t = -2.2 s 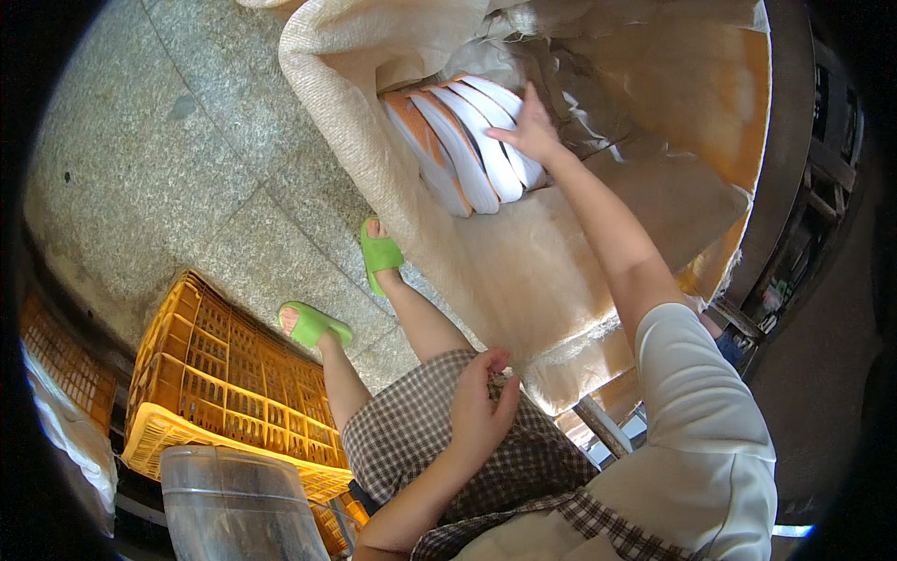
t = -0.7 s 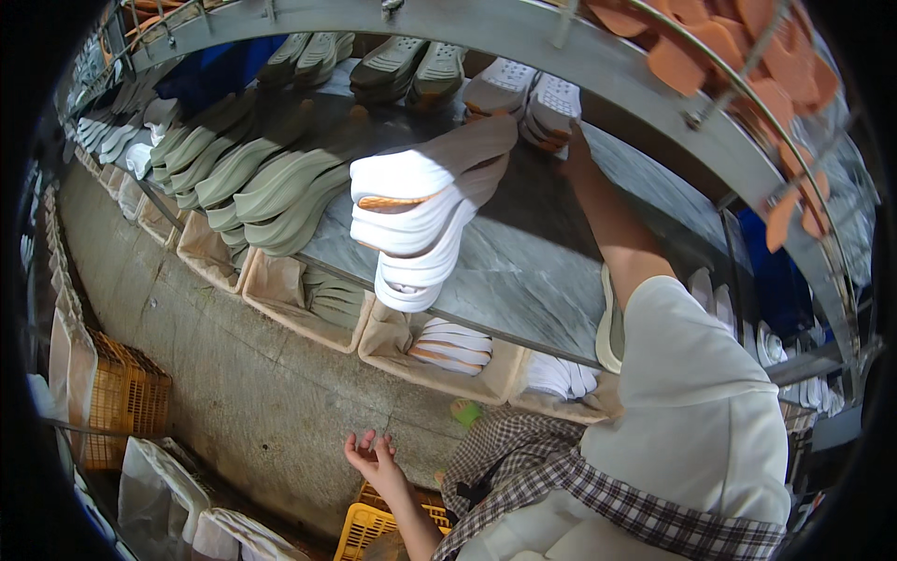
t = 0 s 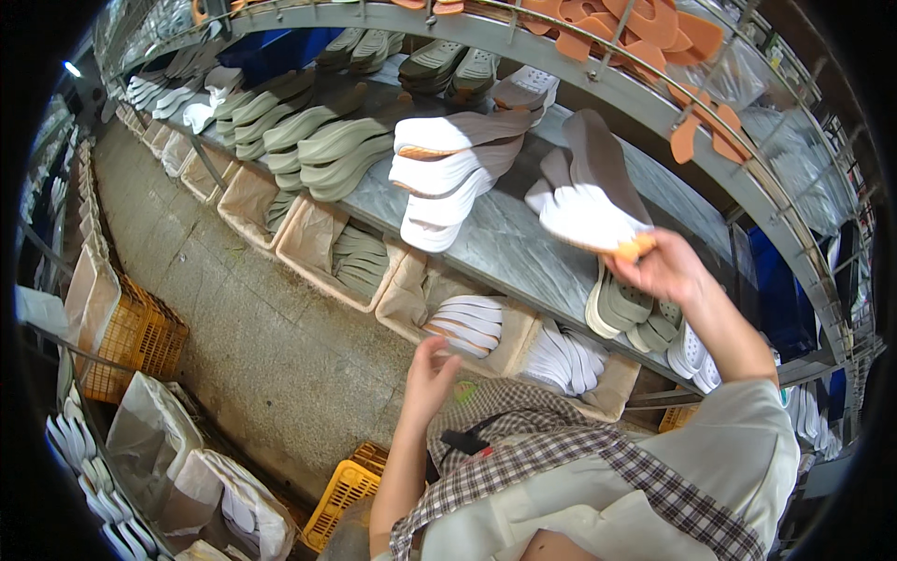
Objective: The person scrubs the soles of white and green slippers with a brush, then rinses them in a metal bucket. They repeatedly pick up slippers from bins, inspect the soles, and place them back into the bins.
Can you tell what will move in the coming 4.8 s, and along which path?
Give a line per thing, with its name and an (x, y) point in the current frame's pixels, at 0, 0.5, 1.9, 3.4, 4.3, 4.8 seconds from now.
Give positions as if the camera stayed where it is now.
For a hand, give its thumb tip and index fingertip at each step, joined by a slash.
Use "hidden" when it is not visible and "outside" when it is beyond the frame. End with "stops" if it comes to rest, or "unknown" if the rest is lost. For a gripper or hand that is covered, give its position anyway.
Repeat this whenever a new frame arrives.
stack of white soles with orange tread: (589, 189) (417, 377) (358, 449) (304, 428) (329, 393) (354, 387)
left hand: (456, 360)/(442, 339) (412, 388)/(401, 366) (340, 464)/(355, 421) (331, 460)/(294, 429) (340, 452)/(315, 425) (351, 444)/(319, 407)
right hand: (637, 229)/(610, 234) (527, 427)/(507, 359) (372, 388)/(345, 398) (391, 457)/(336, 386) (401, 429)/(338, 357) (401, 413)/(347, 363)

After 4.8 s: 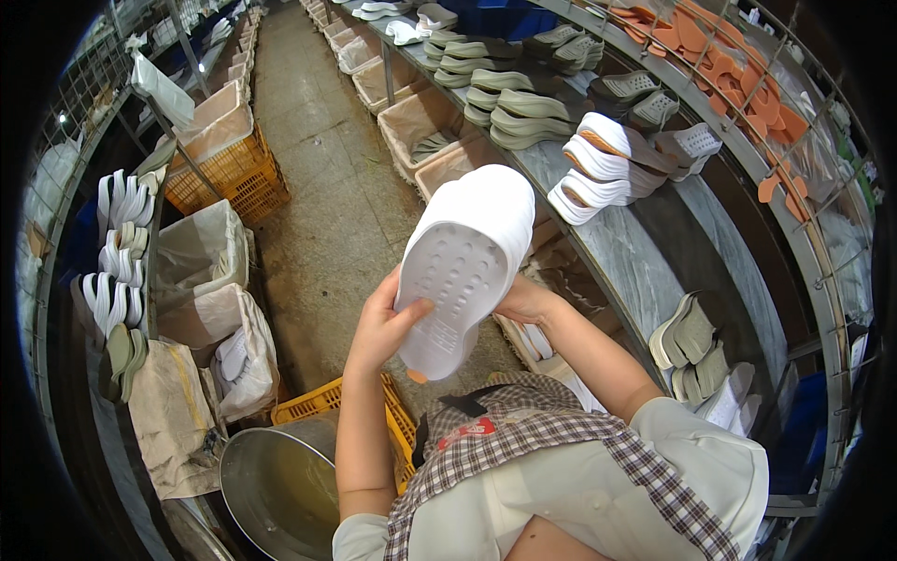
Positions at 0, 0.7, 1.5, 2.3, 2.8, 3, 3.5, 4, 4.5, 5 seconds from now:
stack of white soles with orange tread: (462, 266) (406, 266) (380, 151) (366, 87) (445, 152) (501, 197) (626, 240) (641, 229) stops
stack of white soles with orange tread: (687, 147) (687, 147) (687, 147) (687, 147) (687, 147) (687, 147) (687, 147) (687, 147) (695, 140) (575, 58)
left hand: (429, 308)/(423, 266) (374, 265)/(389, 251) (355, 159)/(358, 157) (369, 86)/(386, 96) (486, 166)/(510, 190) (551, 220)/(558, 252) (536, 189)/(539, 212) (654, 127)/(652, 139) (681, 146)/(682, 161) (542, 47)/(549, 62)
right hand: (478, 315)/(457, 257) (467, 244)/(448, 233) (441, 169)/(410, 172) (392, 128)/(402, 120) (420, 241)/(465, 246) (431, 288)/(476, 297) (596, 310)/(594, 294) (608, 296)/(599, 298) (474, 266)/(472, 270) (444, 213)/(455, 220)

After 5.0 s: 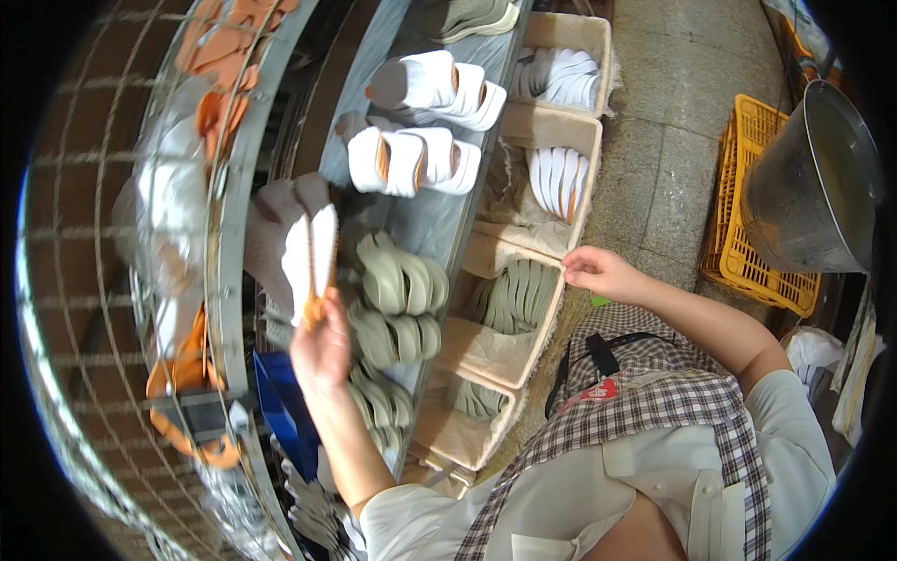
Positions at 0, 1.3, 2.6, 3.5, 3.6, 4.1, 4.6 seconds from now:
stack of white soles with orange tread: (297, 250) (643, 328) (661, 277) (642, 232) (642, 233) (672, 322) (745, 266)
left hand: (304, 305)/(317, 289) (604, 271)/(630, 282) (620, 279)/(605, 226) (595, 269)/(584, 223) (595, 270)/(582, 222) (613, 285)/(636, 251) (606, 280)/(633, 264)
right hand: (565, 277)/(560, 267) (691, 287)/(640, 307) (692, 321)/(684, 241) (700, 335)/(704, 209) (700, 332)/(703, 208) (714, 288)/(722, 237) (772, 278)/(730, 230)

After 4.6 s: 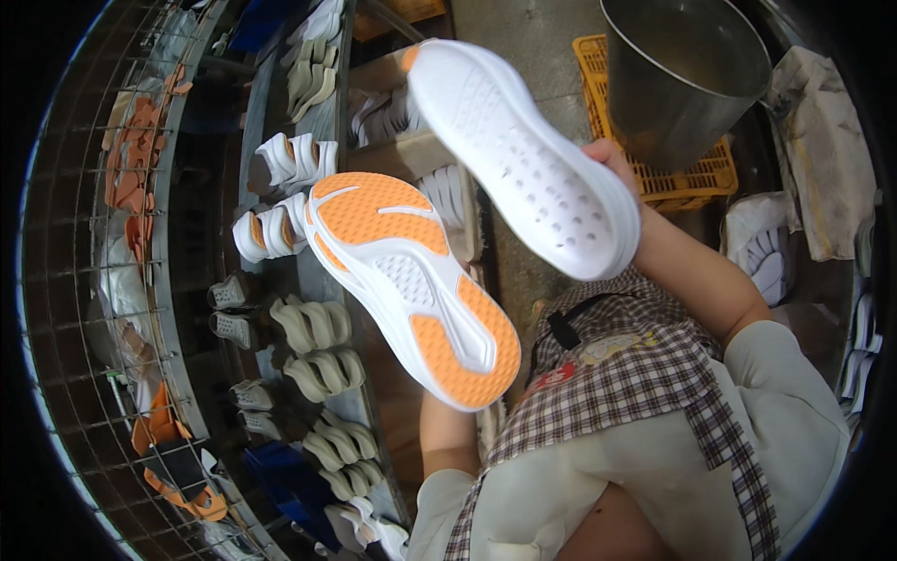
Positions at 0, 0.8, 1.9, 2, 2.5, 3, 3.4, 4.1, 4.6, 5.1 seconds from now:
stack of white soles with orange tread: (521, 161) (510, 210) (628, 106) (642, 26) (681, 27) (677, 20) outside (394, 168) (399, 247) (417, 226)
left hand: (426, 248)/(452, 226) (390, 245)/(428, 215) (567, 121)/(568, 99) (596, 49)/(580, 30) (657, 36)/(640, 12) (643, 15)/outside outside (384, 196)/(377, 198) (377, 236)/(377, 229) (416, 185)/(411, 190)
right hand: (576, 155)/(511, 145) (576, 209)/(524, 186) (714, 184)/(682, 168) (719, 199)/(690, 186) (708, 280)/(698, 277) (704, 273)/(696, 272) (708, 251)/(701, 251) (673, 250)/(668, 254) (642, 278)/(642, 282) (608, 285)/(608, 288)

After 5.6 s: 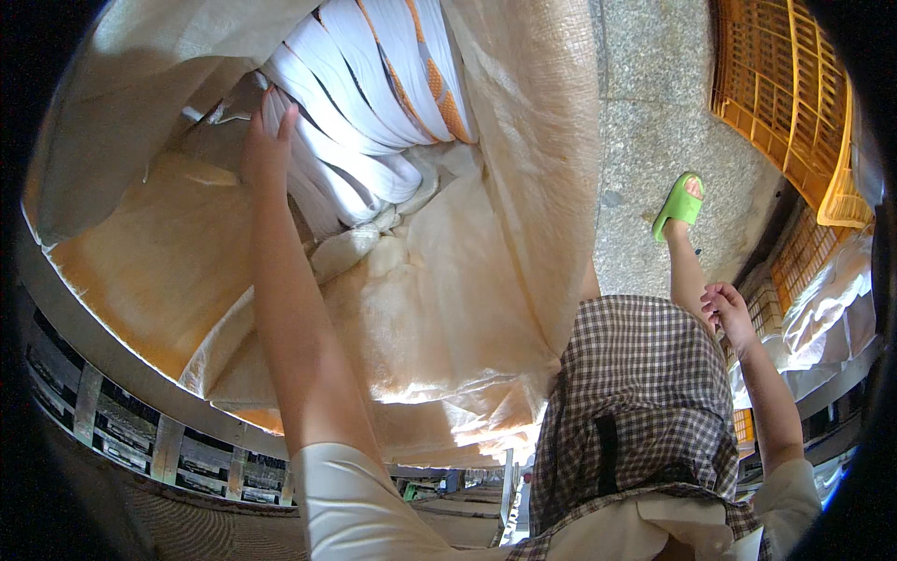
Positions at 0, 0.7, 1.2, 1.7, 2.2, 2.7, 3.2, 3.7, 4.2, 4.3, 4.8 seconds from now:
stack of white soles with orange tread: (341, 175) (320, 171) stops
stack of white soles with orange tread: hidden hidden hidden hidden hidden hidden hidden hidden (211, 290) (210, 257) (292, 177)
left hand: (299, 118)/(260, 112) (452, 357)/(358, 343) unknown
right hand: (711, 294)/(707, 292) (735, 319)/(732, 304) unknown

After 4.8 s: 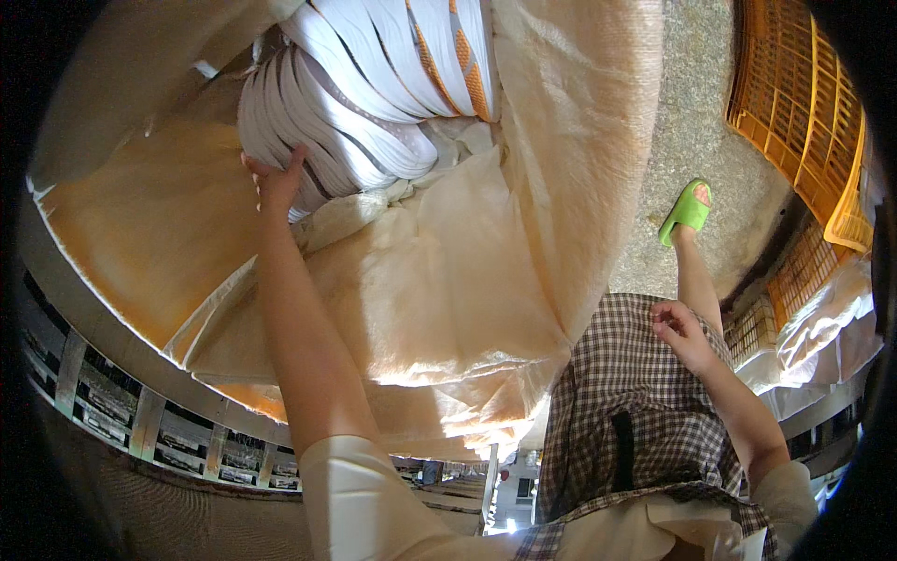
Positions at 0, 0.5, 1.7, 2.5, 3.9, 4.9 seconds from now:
stack of white soles with orange tread: (301, 133) (285, 140) (285, 140) (285, 140) (285, 140) hidden
stack of green soles with tan tread: hidden hidden (149, 478) hidden outside outside
left hand: (298, 148)/(241, 160) (662, 428)/(657, 428) (144, 428)/(151, 404) outside outside outside
right hand: (658, 328)/(656, 313) (702, 352)/(706, 328) (653, 448)/(668, 423) outside outside outside

